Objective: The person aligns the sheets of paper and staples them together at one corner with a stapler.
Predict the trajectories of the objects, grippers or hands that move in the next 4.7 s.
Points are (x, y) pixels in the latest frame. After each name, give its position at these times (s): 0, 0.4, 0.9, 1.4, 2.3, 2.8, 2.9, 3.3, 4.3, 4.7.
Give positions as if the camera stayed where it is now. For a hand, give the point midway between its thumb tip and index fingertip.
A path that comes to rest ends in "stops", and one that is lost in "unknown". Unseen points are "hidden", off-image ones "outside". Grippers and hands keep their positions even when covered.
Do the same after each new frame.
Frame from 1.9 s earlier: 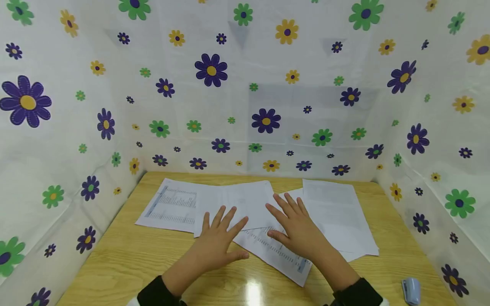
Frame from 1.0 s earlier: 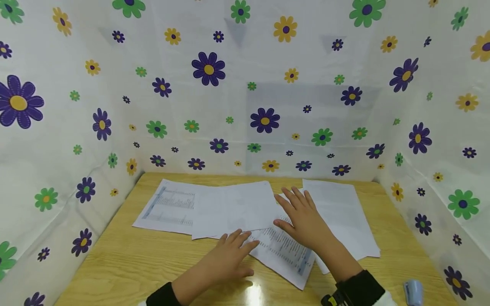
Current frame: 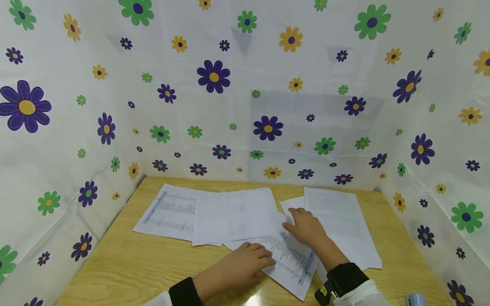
white sheet with printed table: (282, 253) (282, 254) (284, 253) (286, 248) (289, 253) (307, 256) (312, 257) (318, 247) (275, 210) (264, 220)
left hand: (260, 263) (260, 264) (260, 264) (258, 252) (251, 247) (267, 256) (270, 254) (270, 237) (232, 208) (224, 216)
right hand: (277, 213) (279, 217) (282, 218) (288, 221) (300, 236) (325, 249) (329, 249) (335, 246) (298, 210) (285, 220)

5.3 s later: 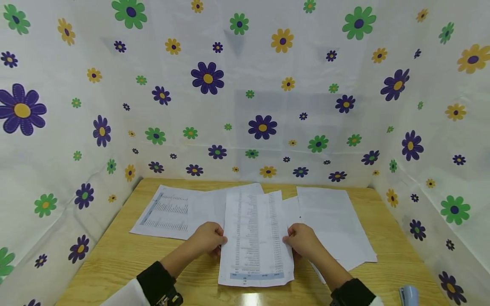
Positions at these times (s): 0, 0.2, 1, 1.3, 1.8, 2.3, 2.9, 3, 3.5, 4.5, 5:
blank white sheet with faint grey blocks: (333, 219) (333, 219) (333, 219) (333, 219) (333, 219) (333, 219) (333, 219) (311, 217) (310, 217) (306, 219) (312, 213)
left hand: (220, 235) (220, 236) (219, 240) (217, 242) (233, 231) (271, 220) (288, 217) (289, 220) (290, 223) (287, 221) (285, 211)
right hand: (275, 233) (274, 235) (276, 237) (277, 237) (286, 225) (314, 216) (341, 222) (342, 224) (341, 225) (340, 221) unknown

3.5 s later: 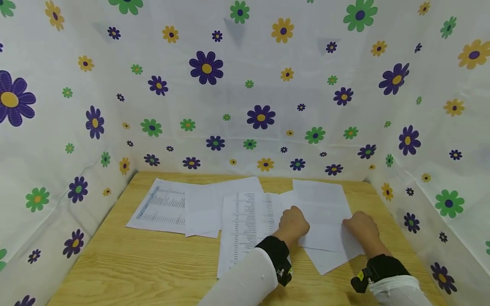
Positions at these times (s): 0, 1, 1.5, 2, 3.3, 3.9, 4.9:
blank white sheet with faint grey blocks: (323, 213) (320, 213) (323, 206) (311, 205) (270, 218) (258, 225) (252, 234)
left hand: (288, 216) (286, 215) (283, 205) (274, 199) (236, 205) (222, 216) (216, 225)

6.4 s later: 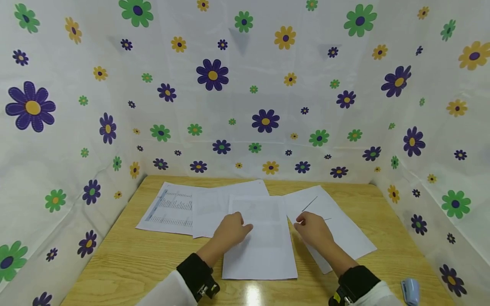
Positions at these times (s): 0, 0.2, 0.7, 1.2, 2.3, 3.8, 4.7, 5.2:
white sheet with two black lines: (329, 224) (329, 224) (329, 224) (325, 226) (327, 224) (314, 221) (270, 222) (261, 234)
left hand: (240, 222) (255, 224) (293, 224) (306, 230) (298, 225) (278, 216) (231, 214) (223, 228)
right hand: (286, 219) (292, 217) (318, 209) (337, 214) (343, 217) (327, 211) (286, 214) (280, 221)

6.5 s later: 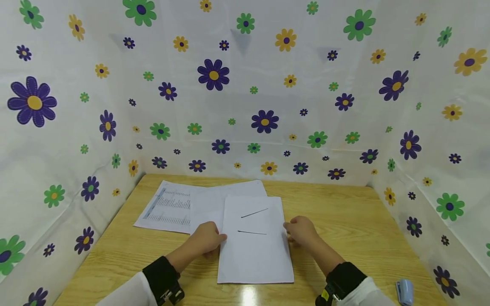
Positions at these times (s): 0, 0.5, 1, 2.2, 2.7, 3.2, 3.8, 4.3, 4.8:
white sheet with two black lines: (255, 238) (255, 237) (255, 239) (284, 242) (277, 244) stops
plain blank white sheet: (224, 201) (224, 201) (224, 201) (224, 201) (224, 201) (224, 201) (224, 201) (214, 205) (208, 205)
left hand: (216, 234) (217, 230) (221, 237) (244, 238) (220, 219) (194, 207) (189, 206) (188, 206) (182, 203)
right hand: (278, 219) (277, 221) (274, 222) (298, 227) (291, 212) (266, 195) (252, 193) (249, 193) (245, 195)

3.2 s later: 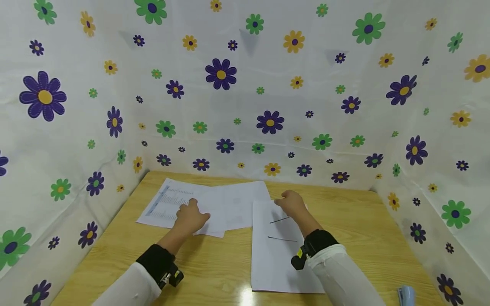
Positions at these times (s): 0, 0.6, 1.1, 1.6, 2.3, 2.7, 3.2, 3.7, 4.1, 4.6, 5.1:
plain blank white sheet: (239, 205) (239, 205) (225, 204) (219, 203) (206, 201) (194, 198) (206, 199) (219, 205) (234, 210) (253, 242) (261, 244)
left hand: (198, 206) (192, 204) (191, 205) (185, 202) (165, 204) (155, 205) (169, 205) (179, 204) (186, 198) (218, 221) (224, 225)
right hand: (269, 196) (255, 194) (252, 194) (248, 195) (248, 196) (246, 195) (244, 195) (258, 195) (265, 193) (262, 202) (265, 199)

